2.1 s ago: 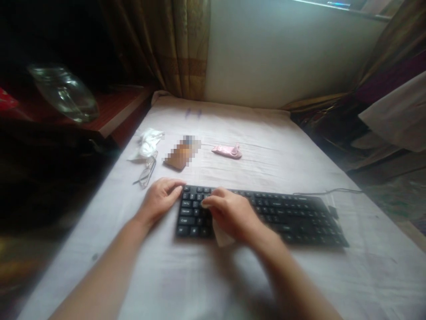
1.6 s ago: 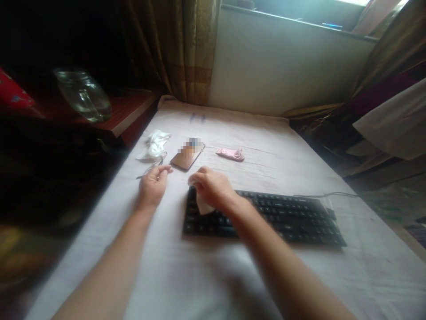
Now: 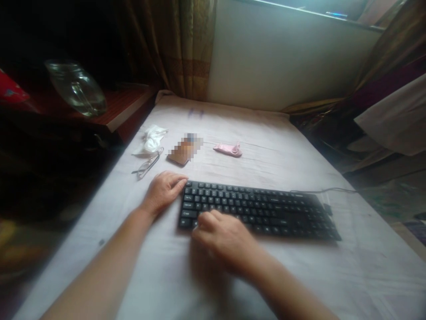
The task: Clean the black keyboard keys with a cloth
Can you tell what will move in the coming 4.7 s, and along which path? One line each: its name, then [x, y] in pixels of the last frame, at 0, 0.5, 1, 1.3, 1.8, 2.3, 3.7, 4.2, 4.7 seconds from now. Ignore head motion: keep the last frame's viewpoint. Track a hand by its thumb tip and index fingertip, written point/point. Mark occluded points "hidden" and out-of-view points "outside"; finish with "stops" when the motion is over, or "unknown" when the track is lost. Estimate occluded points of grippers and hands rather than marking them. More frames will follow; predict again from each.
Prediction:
white cleaning cloth: [196, 226] [241, 216] [245, 214] [256, 230] [270, 221] [266, 231] [262, 215] [250, 213] [253, 217]
left hand: [185, 181]/[188, 181] [185, 180]/[187, 182] [185, 180]/[185, 181] [185, 180]/[185, 182] [195, 181]/[196, 174] [254, 208]/[256, 208] [252, 219]/[259, 208] [239, 210]/[232, 200] [250, 216]/[245, 213]
right hand: [201, 236]/[200, 240] [241, 196]/[230, 192] [256, 215]/[244, 218] [252, 208]/[240, 206] [269, 201]/[265, 197] [262, 210]/[261, 207] [260, 206]/[257, 210] [267, 212]/[252, 204] [263, 215]/[255, 205]

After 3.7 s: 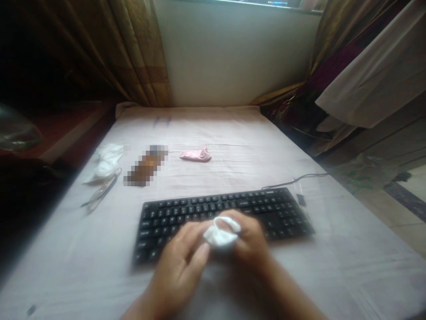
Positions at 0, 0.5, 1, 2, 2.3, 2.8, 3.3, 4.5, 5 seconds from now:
white cleaning cloth: [220, 234] [206, 236] [207, 242] [218, 240] [220, 241] [221, 249] [220, 242] [276, 205] [258, 205]
left hand: [207, 243]/[218, 225] [197, 233]/[193, 219] [206, 239]/[204, 233] [201, 240]/[205, 239] [198, 234]/[201, 242] [199, 237]/[199, 251] [207, 239]/[204, 245] [203, 243]/[208, 236] [207, 251]/[217, 230]
right hand: [219, 222]/[217, 227] [217, 235]/[201, 228] [213, 239]/[203, 229] [209, 240]/[205, 239] [209, 242]/[206, 242] [207, 242]/[205, 243] [207, 243]/[205, 237] [260, 200]/[256, 199] [257, 203]/[249, 203]

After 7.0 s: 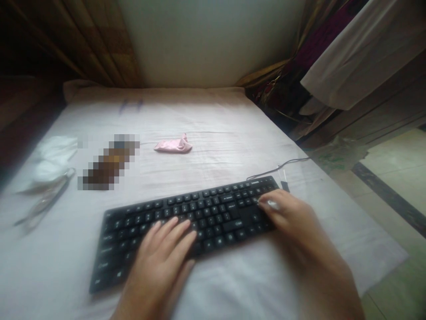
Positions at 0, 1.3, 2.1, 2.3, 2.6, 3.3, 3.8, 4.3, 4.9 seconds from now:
white cleaning cloth: [272, 204] [276, 215] [280, 222] [275, 222] [277, 228] [263, 221] [271, 235] [260, 233] [259, 235]
right hand: [265, 202]/[260, 204] [269, 214]/[265, 216] [273, 221]/[267, 225] [265, 220]/[260, 224] [268, 227]/[262, 230] [256, 218]/[249, 219] [261, 230]/[257, 234] [252, 226]/[246, 227] [253, 229]/[245, 228]

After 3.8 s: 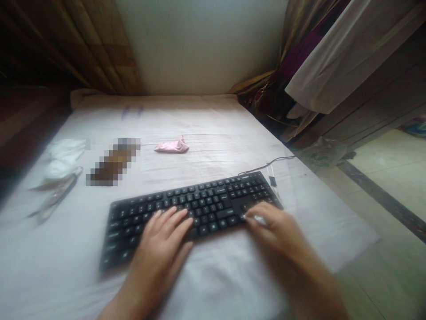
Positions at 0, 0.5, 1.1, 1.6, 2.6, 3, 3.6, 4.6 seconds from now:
white cleaning cloth: [258, 220] [248, 218] [248, 220] [241, 214] [219, 222] [214, 226] [196, 236] [156, 250]
left hand: [186, 241]/[192, 220] [186, 241]/[192, 220] [186, 240]/[192, 220] [182, 230]/[187, 212] [125, 220]/[123, 196] [120, 202]/[128, 187] [112, 203]/[126, 192] [112, 202]/[127, 194]
right hand: [250, 217]/[247, 220] [242, 212]/[236, 214] [242, 215]/[235, 215] [233, 210]/[228, 212] [217, 219]/[210, 219] [214, 221]/[207, 222] [197, 230]/[189, 231] [158, 244]/[148, 249]

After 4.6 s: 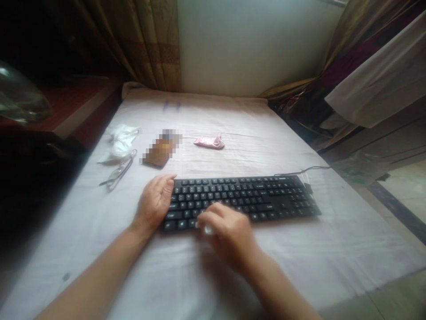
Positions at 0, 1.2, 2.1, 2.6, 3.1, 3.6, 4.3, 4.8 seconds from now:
white cleaning cloth: [207, 229] [192, 231] [182, 235] [187, 210] [246, 197] [250, 201] [242, 206] [242, 205]
left hand: [171, 181]/[176, 177] [166, 182]/[172, 178] [166, 183]/[173, 178] [165, 183]/[173, 178] [167, 193]/[169, 190] [168, 212]/[173, 206] [171, 201]/[174, 196] [140, 187]/[142, 188]
right hand: [208, 225]/[200, 227] [194, 221]/[189, 225] [183, 222]/[180, 231] [184, 206]/[182, 209] [232, 193]/[230, 194] [236, 197]/[232, 195] [230, 204]/[224, 200] unknown

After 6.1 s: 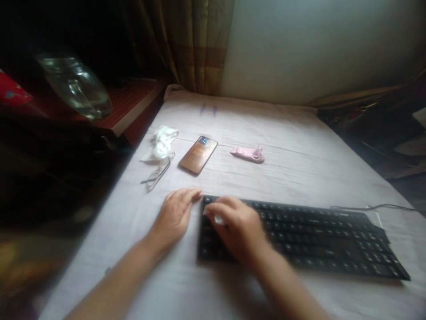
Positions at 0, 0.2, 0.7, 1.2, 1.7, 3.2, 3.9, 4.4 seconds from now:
white cleaning cloth: [218, 220] [212, 224] [209, 252] [211, 248] [226, 238] [261, 234] [254, 238] [238, 248]
left hand: [191, 201]/[202, 191] [190, 201]/[201, 191] [190, 202]/[201, 191] [191, 202]/[201, 193] [191, 202]/[201, 192] [198, 206]/[201, 193] stops
right hand: [213, 211]/[207, 213] [210, 214]/[203, 218] [209, 234]/[200, 243] [212, 231]/[202, 237] [228, 223]/[219, 227] [266, 226]/[252, 223] [255, 229]/[243, 228] [243, 234]/[231, 239]

